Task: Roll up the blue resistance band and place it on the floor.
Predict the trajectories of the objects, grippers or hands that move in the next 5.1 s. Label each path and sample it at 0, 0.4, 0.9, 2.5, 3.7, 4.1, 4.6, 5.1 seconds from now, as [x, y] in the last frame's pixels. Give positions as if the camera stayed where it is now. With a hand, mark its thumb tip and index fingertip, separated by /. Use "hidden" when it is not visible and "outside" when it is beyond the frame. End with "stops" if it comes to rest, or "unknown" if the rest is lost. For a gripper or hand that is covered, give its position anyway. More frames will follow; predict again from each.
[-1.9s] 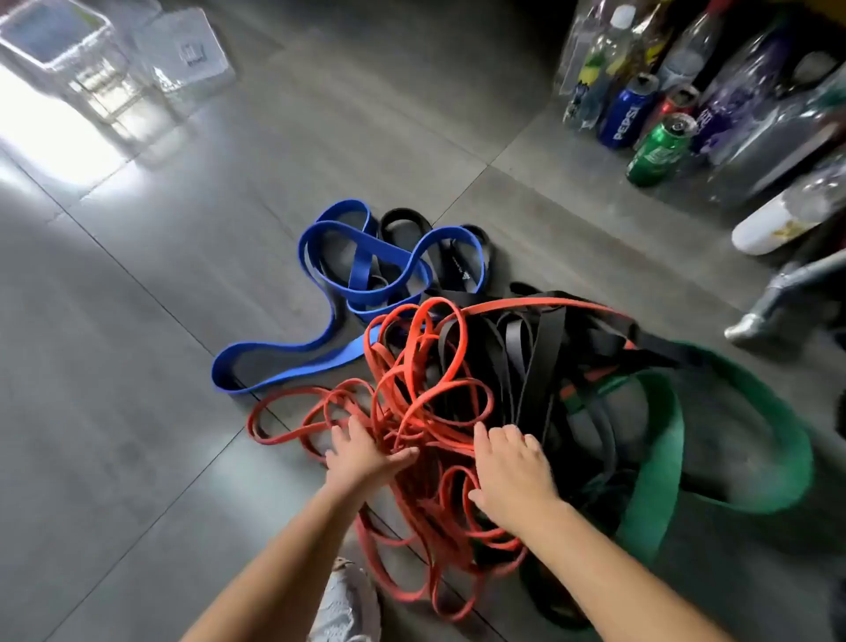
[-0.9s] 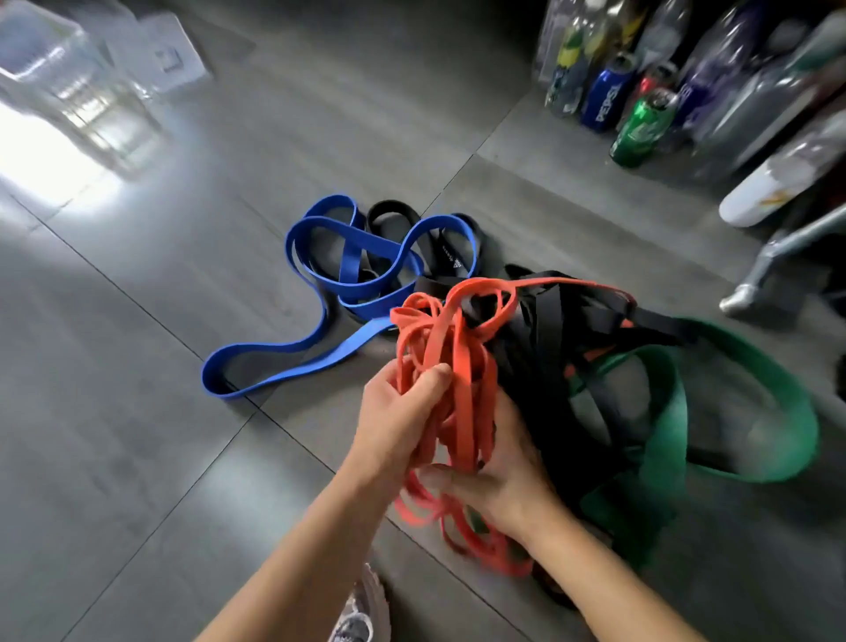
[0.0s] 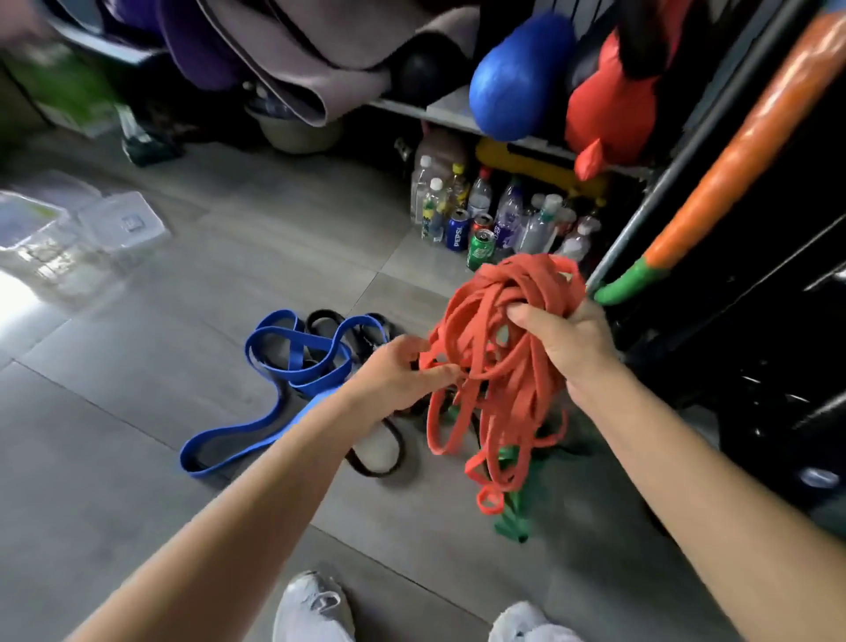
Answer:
bunch of red resistance bands: [502, 357] [635, 326] [776, 254] [636, 501] [622, 513] [635, 516] [616, 514] [608, 497]
bunch of black resistance bands: [383, 404] [383, 404] [383, 404] [450, 417] [401, 362] [403, 377] stops
green resistance band: [518, 496] [518, 496] [518, 496] [518, 496] [518, 496] [518, 496] [518, 496] [524, 445]
left hand: [460, 366]/[447, 364] [534, 397]/[455, 317] [537, 484]/[464, 360] [474, 450]/[493, 418] [395, 360]/[365, 340] [497, 444]/[488, 390] [505, 512]/[485, 441] [498, 455]/[495, 448]
right hand: [507, 308]/[509, 303] [630, 225]/[665, 186] [840, 102]/outside [645, 499]/[663, 485] [586, 523]/[601, 528] [525, 450]/[570, 426] [613, 533]/[626, 514] [553, 564]/[572, 551]

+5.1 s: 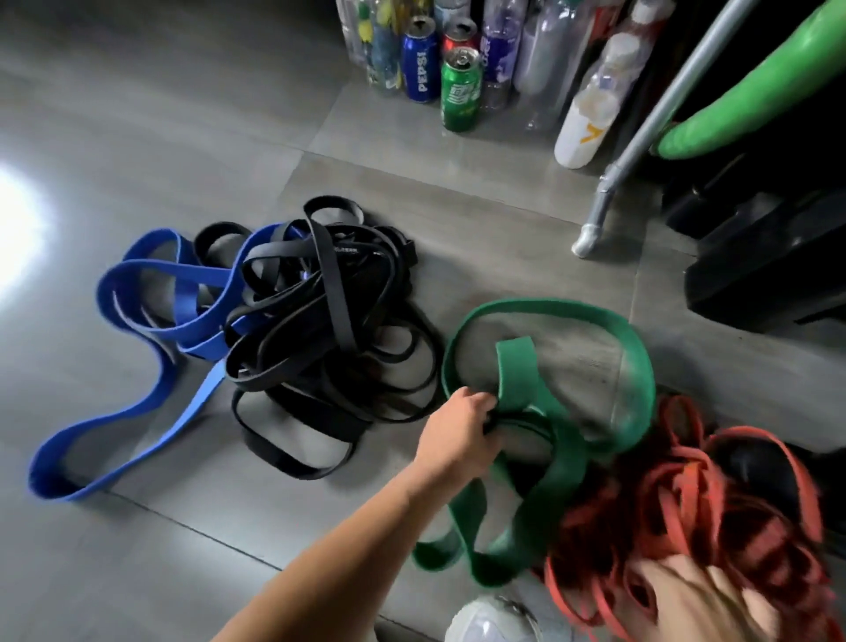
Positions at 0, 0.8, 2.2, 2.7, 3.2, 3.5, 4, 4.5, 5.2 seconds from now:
blue resistance band: [152, 324] [152, 324] [99, 324] outside [20, 358] [20, 358] [20, 358] [20, 358] [4, 369]
bunch of red resistance bands: [694, 529] [576, 503] stops
bunch of black resistance bands: [324, 331] [338, 349] [343, 357] [334, 351] [353, 350] [287, 299] [285, 326] stops
green resistance band: [535, 430] [457, 354] [457, 354] [457, 354] [457, 354] [457, 354] [457, 354] [517, 405] [514, 397]
left hand: [494, 433]/[489, 419] [423, 435]/[427, 388] [74, 323]/[74, 335] [164, 322]/[106, 303] [347, 356]/[348, 377] [257, 283]/[250, 282] [310, 367]/[256, 325] [275, 381]/[229, 343] [113, 460]/[85, 461]
right hand: [585, 599]/[612, 565] [336, 330]/[381, 264] [334, 400]/[364, 301] [343, 378]/[379, 298] [344, 368]/[395, 364] [288, 306]/[311, 309] [449, 402]/[473, 371] [497, 394]/[501, 369] [409, 428]/[428, 403]

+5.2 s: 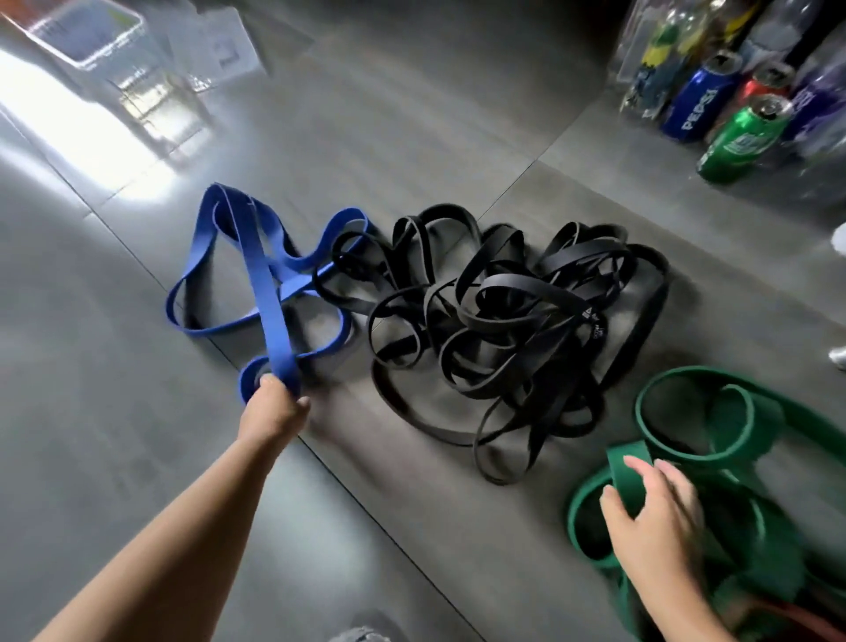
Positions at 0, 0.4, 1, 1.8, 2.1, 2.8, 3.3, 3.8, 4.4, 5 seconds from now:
blue resistance band: [264, 291] [156, 349] hidden hidden hidden hidden hidden hidden hidden hidden
left hand: [301, 398]/[278, 389] [337, 460]/[335, 439] unknown
right hand: [604, 492]/[621, 469] [593, 584]/[590, 534] unknown

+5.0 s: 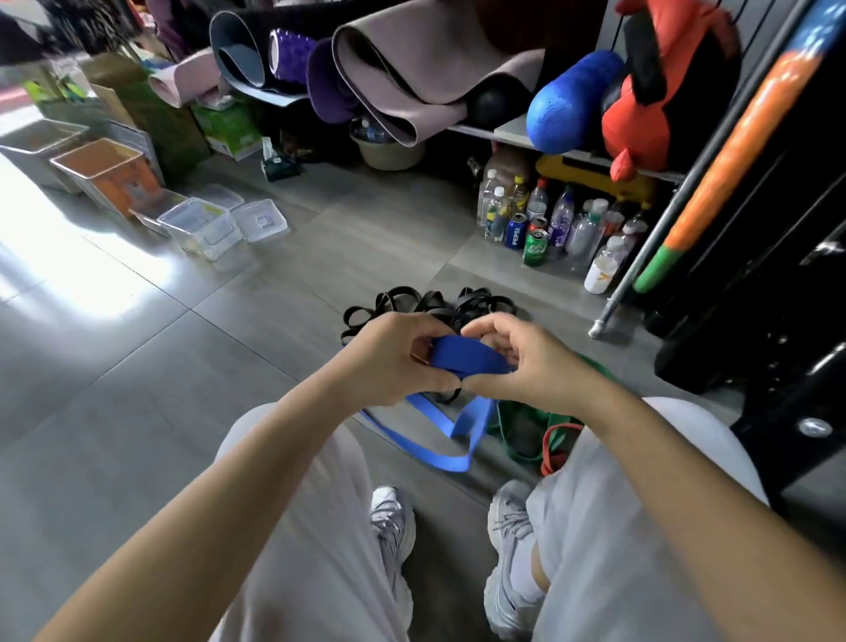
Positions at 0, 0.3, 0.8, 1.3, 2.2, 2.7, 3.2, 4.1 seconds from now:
blue resistance band: [467, 360] [459, 395] [470, 411] [472, 416] [474, 455] [459, 440] [477, 456] [477, 460]
left hand: [455, 378]/[459, 347] [459, 411]/[463, 377] [462, 427]/[468, 392] [452, 430]/[452, 393] [475, 471]/[475, 423] [464, 439]/[466, 417] [464, 482]/[461, 439] [472, 469]/[474, 447]
right hand: [462, 385]/[457, 344] [469, 430]/[464, 401] [467, 436]/[472, 412] [474, 446]/[480, 408] [464, 484]/[460, 456] [466, 462]/[461, 429] [467, 494]/[461, 453] [476, 481]/[474, 462]

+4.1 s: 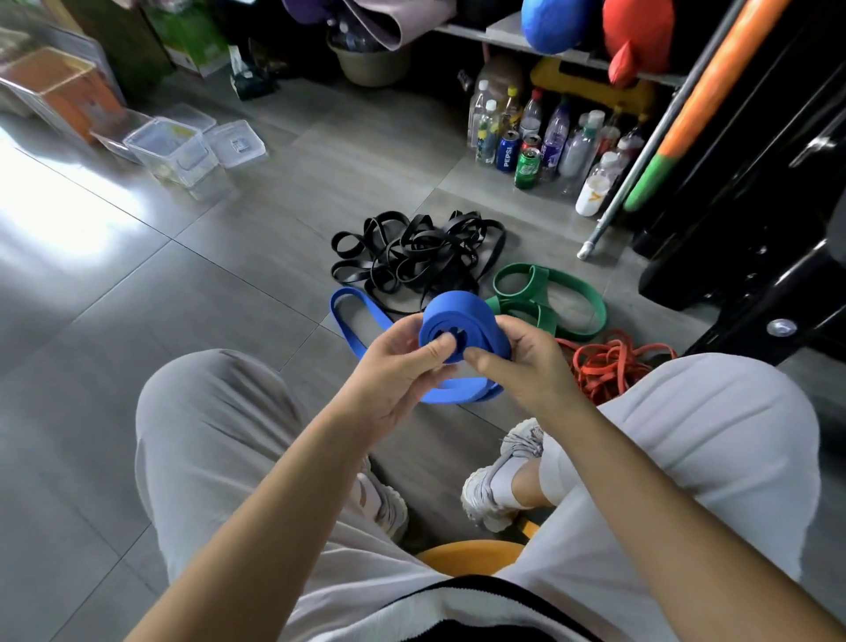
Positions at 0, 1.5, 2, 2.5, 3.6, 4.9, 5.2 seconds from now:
blue resistance band: [463, 334] [444, 331] [457, 351] [465, 300] [453, 277] [453, 314] [449, 314]
left hand: [458, 338]/[460, 323] [442, 339]/[453, 300] [453, 370]/[457, 312] [476, 321]/[461, 279] [431, 284]/[439, 251] [456, 329]/[455, 253] [442, 321]/[450, 276]
right hand: [462, 353]/[460, 338] [458, 359]/[453, 321] [448, 373]/[455, 353] [468, 341]/[470, 291] [468, 311]/[468, 257] [467, 339]/[461, 302] [460, 337]/[458, 296]

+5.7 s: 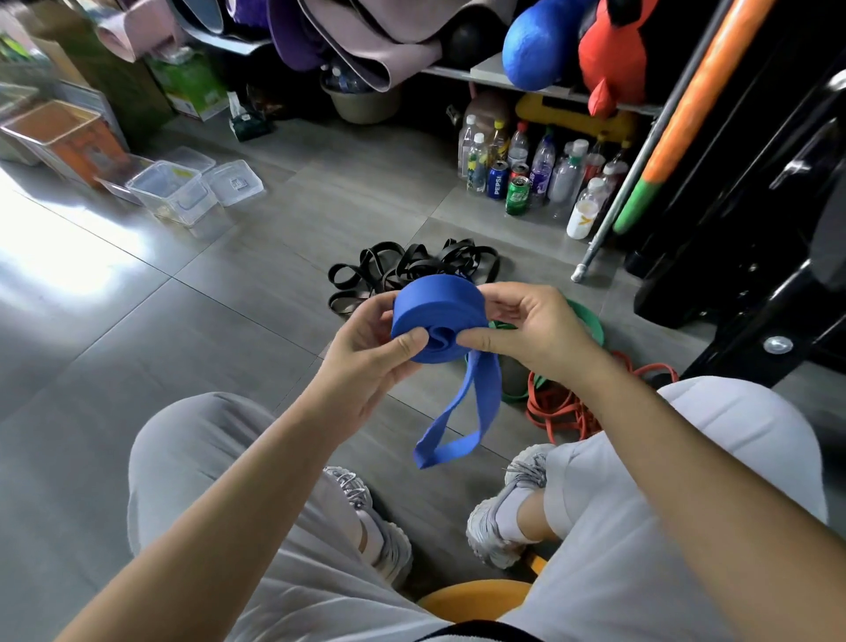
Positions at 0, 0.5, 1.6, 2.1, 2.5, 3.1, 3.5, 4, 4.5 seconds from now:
blue resistance band: [439, 322] [437, 325] [441, 340] [433, 325] [442, 333] [419, 327] [351, 288] [351, 329] [414, 358]
left hand: [434, 337]/[426, 304] [436, 336]/[433, 282] [439, 352]/[438, 305] [423, 339]/[408, 289] [443, 349]/[425, 310] [437, 343]/[417, 299] [363, 295]/[337, 261] [362, 341]/[347, 304] [420, 368]/[412, 317]
right hand: [456, 344]/[455, 297] [445, 350]/[443, 303] [469, 368]/[462, 324] [473, 347]/[472, 308] [470, 371]/[469, 331] [482, 424]/[491, 416] [497, 422]/[503, 415] [542, 409]/[537, 410] [434, 375]/[427, 327]

